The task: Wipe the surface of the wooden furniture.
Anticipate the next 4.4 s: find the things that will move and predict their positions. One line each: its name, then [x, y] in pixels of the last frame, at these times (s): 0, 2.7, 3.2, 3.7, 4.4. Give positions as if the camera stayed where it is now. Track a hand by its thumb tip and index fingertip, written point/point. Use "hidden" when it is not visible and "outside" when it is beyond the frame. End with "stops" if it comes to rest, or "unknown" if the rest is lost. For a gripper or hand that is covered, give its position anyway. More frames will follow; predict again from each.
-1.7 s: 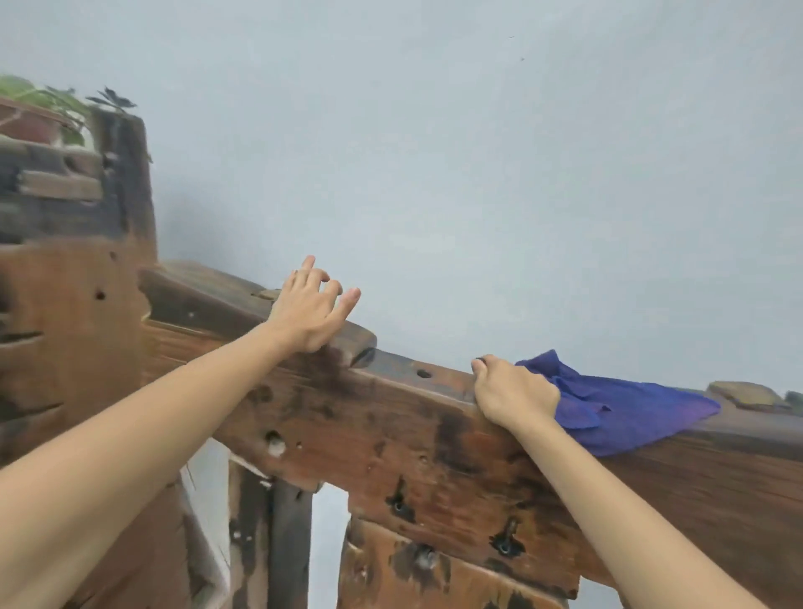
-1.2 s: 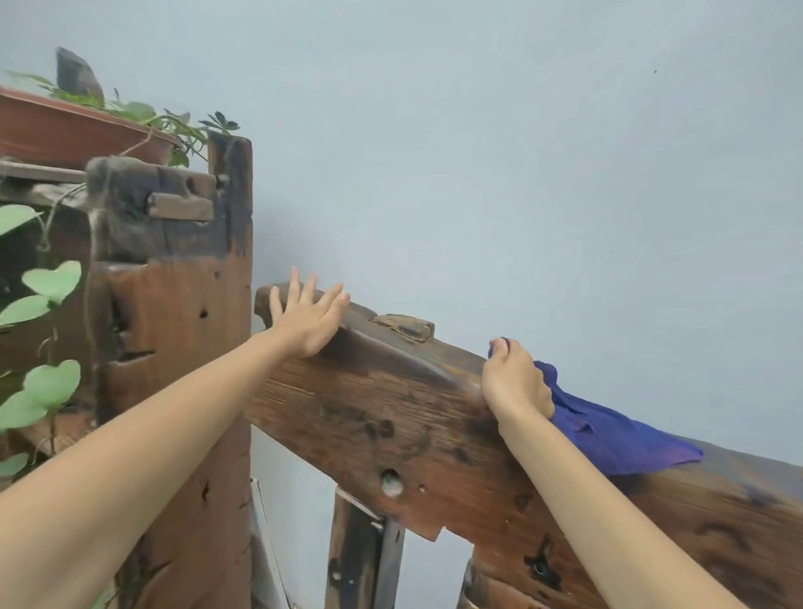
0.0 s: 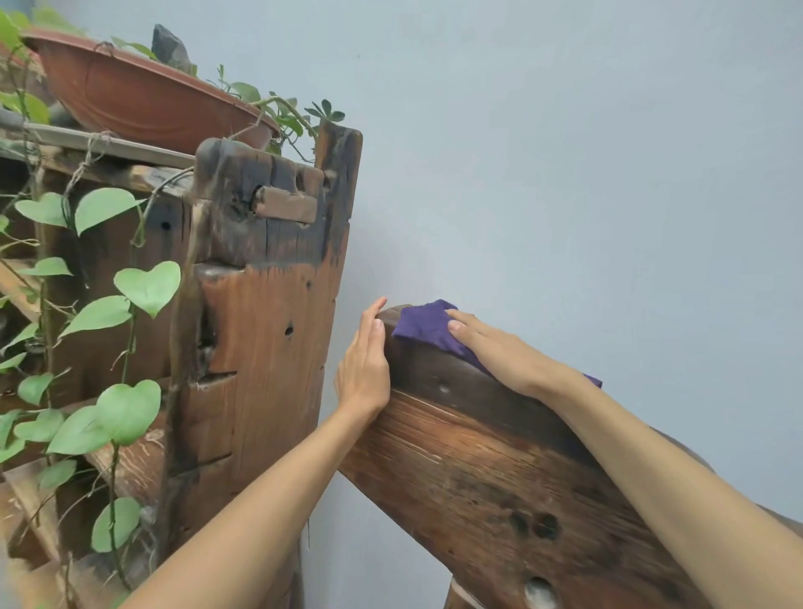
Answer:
purple cleaning cloth: [449, 334] [520, 536] outside outside outside
left hand: [381, 320]/[387, 299] [486, 359]/[488, 360] [515, 378]/[486, 373] [725, 513]/[699, 487] [720, 502]/[710, 483]
right hand: [452, 323]/[443, 310] [473, 527]/[465, 492] unknown

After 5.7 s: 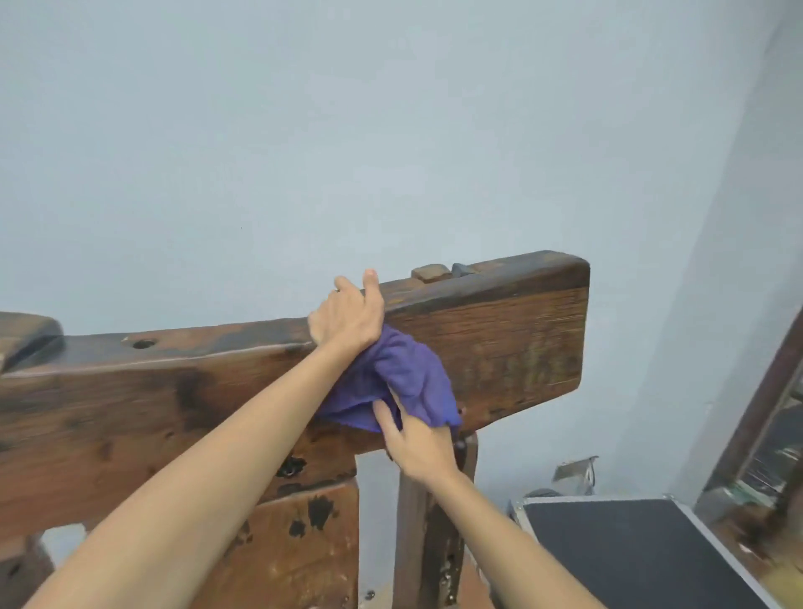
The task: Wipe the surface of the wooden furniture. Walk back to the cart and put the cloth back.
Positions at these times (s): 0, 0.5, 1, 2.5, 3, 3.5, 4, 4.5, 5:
purple cleaning cloth: [395, 379] [399, 357] [402, 335] outside [279, 339] [288, 482] outside outside outside
left hand: [370, 271]/[349, 294] [385, 281]/[362, 283] [359, 272]/[366, 293] outside [63, 381]/[75, 375] [302, 474]/[277, 433] outside outside outside

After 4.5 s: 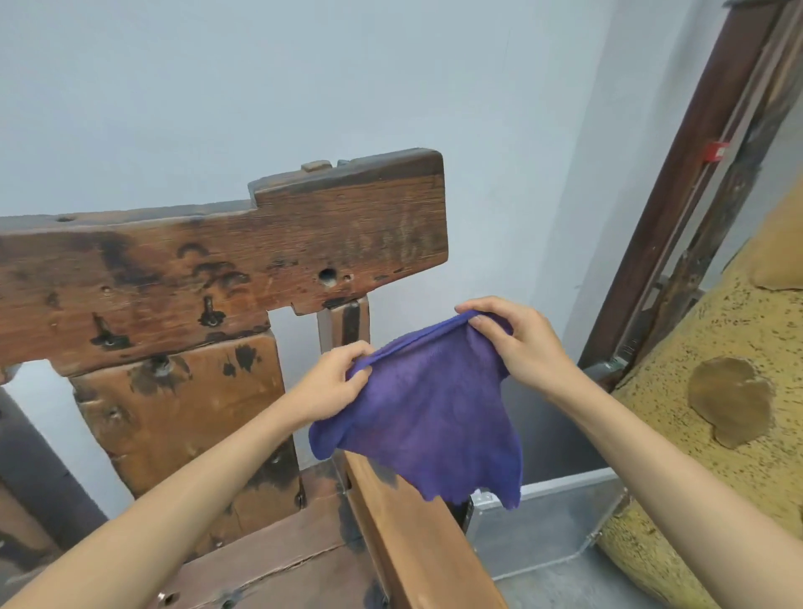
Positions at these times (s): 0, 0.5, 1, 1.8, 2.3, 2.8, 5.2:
purple cleaning cloth: [427, 408] [558, 437] [734, 544] outside outside outside hidden
left hand: [366, 369]/[380, 373] [459, 396]/[462, 394] [678, 448]/[677, 467] outside outside outside unknown
right hand: [473, 319]/[454, 313] [676, 384]/[672, 386] outside outside outside outside unknown

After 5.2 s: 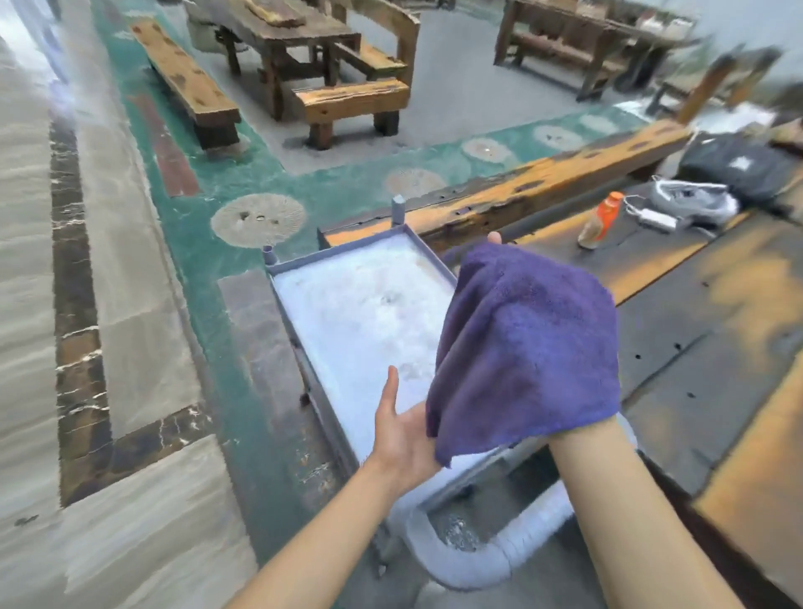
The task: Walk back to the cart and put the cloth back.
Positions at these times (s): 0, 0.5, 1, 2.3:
purple cleaning cloth: hidden [654, 439] [603, 503] [563, 509]
left hand: [407, 363]/[473, 383] [515, 375]/[525, 389] [541, 389]/[553, 396] [571, 460]/[580, 425]

